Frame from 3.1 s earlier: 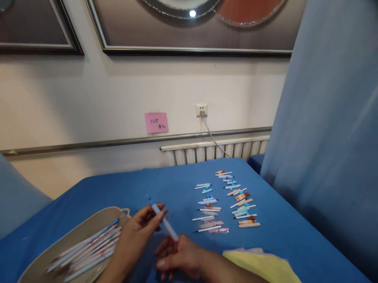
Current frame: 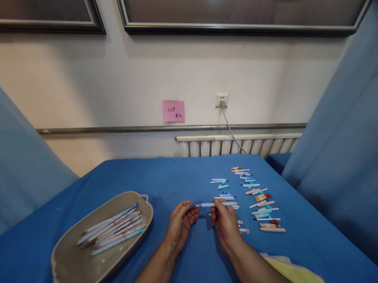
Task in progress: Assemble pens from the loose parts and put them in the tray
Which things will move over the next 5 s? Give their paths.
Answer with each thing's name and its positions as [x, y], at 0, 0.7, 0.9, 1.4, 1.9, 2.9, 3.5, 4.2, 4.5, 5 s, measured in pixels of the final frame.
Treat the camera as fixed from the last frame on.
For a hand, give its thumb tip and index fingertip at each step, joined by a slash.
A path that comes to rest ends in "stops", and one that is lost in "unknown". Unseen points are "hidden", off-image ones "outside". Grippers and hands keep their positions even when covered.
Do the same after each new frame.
light blue pen barrel: [210, 205] [198, 212] [197, 215] [195, 215] [196, 215] [196, 214] [194, 226] [204, 210] stops
left hand: [192, 206]/[192, 204] [188, 200]/[189, 207] [192, 203]/[196, 202] [195, 210]/[199, 212] [192, 208]/[199, 206] [188, 203]/[193, 201] [193, 204]/[197, 209] [204, 214]/[206, 216] [201, 211]/[205, 224] [199, 206]/[202, 221]
right hand: [216, 199]/[214, 204] [207, 205]/[198, 214] [201, 211]/[195, 220] [200, 216]/[197, 227] [198, 220]/[199, 229] [201, 213]/[197, 226] [194, 219]/[193, 228] [211, 201]/[210, 204] [211, 201]/[209, 207] [213, 199]/[210, 203]

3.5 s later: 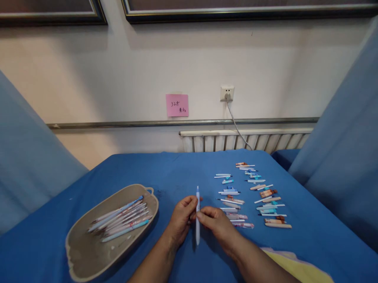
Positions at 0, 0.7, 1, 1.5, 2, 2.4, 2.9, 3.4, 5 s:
light blue pen barrel: [198, 219] [207, 203] [210, 204] [209, 204] [209, 203] [208, 203] [206, 200] [206, 199] [231, 229]
lavender pen end section: hidden hidden hidden hidden hidden hidden [231, 189] [230, 189] [251, 218]
left hand: [197, 197]/[200, 202] [208, 208]/[210, 210] [205, 204]/[209, 217] [203, 200]/[206, 214] [204, 200]/[207, 212] [199, 197]/[204, 217] [197, 197]/[199, 211] [199, 197]/[200, 207] [230, 232]/[232, 229]
right hand: [197, 212]/[197, 220] [215, 195]/[213, 198] [215, 195]/[212, 201] [217, 193]/[213, 197] [218, 193]/[213, 196] [219, 192]/[214, 195] [225, 189]/[220, 193] [220, 191]/[221, 194] [245, 225]/[250, 227]

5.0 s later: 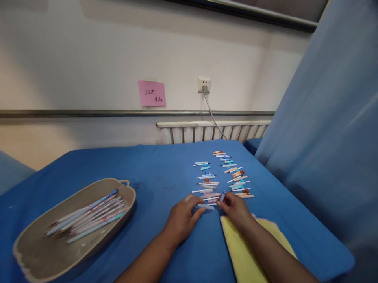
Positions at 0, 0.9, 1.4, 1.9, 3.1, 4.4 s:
light blue pen barrel: [206, 207] [205, 206] [205, 207] [205, 207] [211, 212] [211, 212]
lavender pen end section: [223, 197] [227, 197] [228, 202] [226, 207] [220, 208] [222, 219]
left hand: [205, 209]/[207, 207] [203, 210]/[203, 209] [202, 211]/[203, 208] [200, 211]/[202, 209] [192, 191]/[205, 191] [203, 203]/[203, 202]
right hand: [218, 202]/[221, 204] [222, 199]/[224, 201] [224, 203]/[225, 203] [227, 210]/[224, 208] [218, 210]/[215, 205] [225, 204]/[220, 205]

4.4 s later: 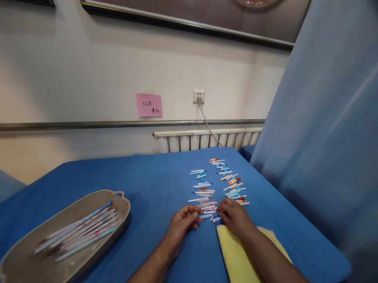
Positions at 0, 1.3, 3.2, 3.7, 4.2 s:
white and turquoise pen: [89, 242] [89, 242] hidden [157, 210] [178, 203]
left hand: [199, 212]/[200, 211] [65, 278]/[73, 272] unknown
right hand: [222, 213]/[217, 214] [172, 222]/[171, 220] [164, 243]/[165, 244] [169, 218]/[167, 212] [184, 194]/[184, 201]

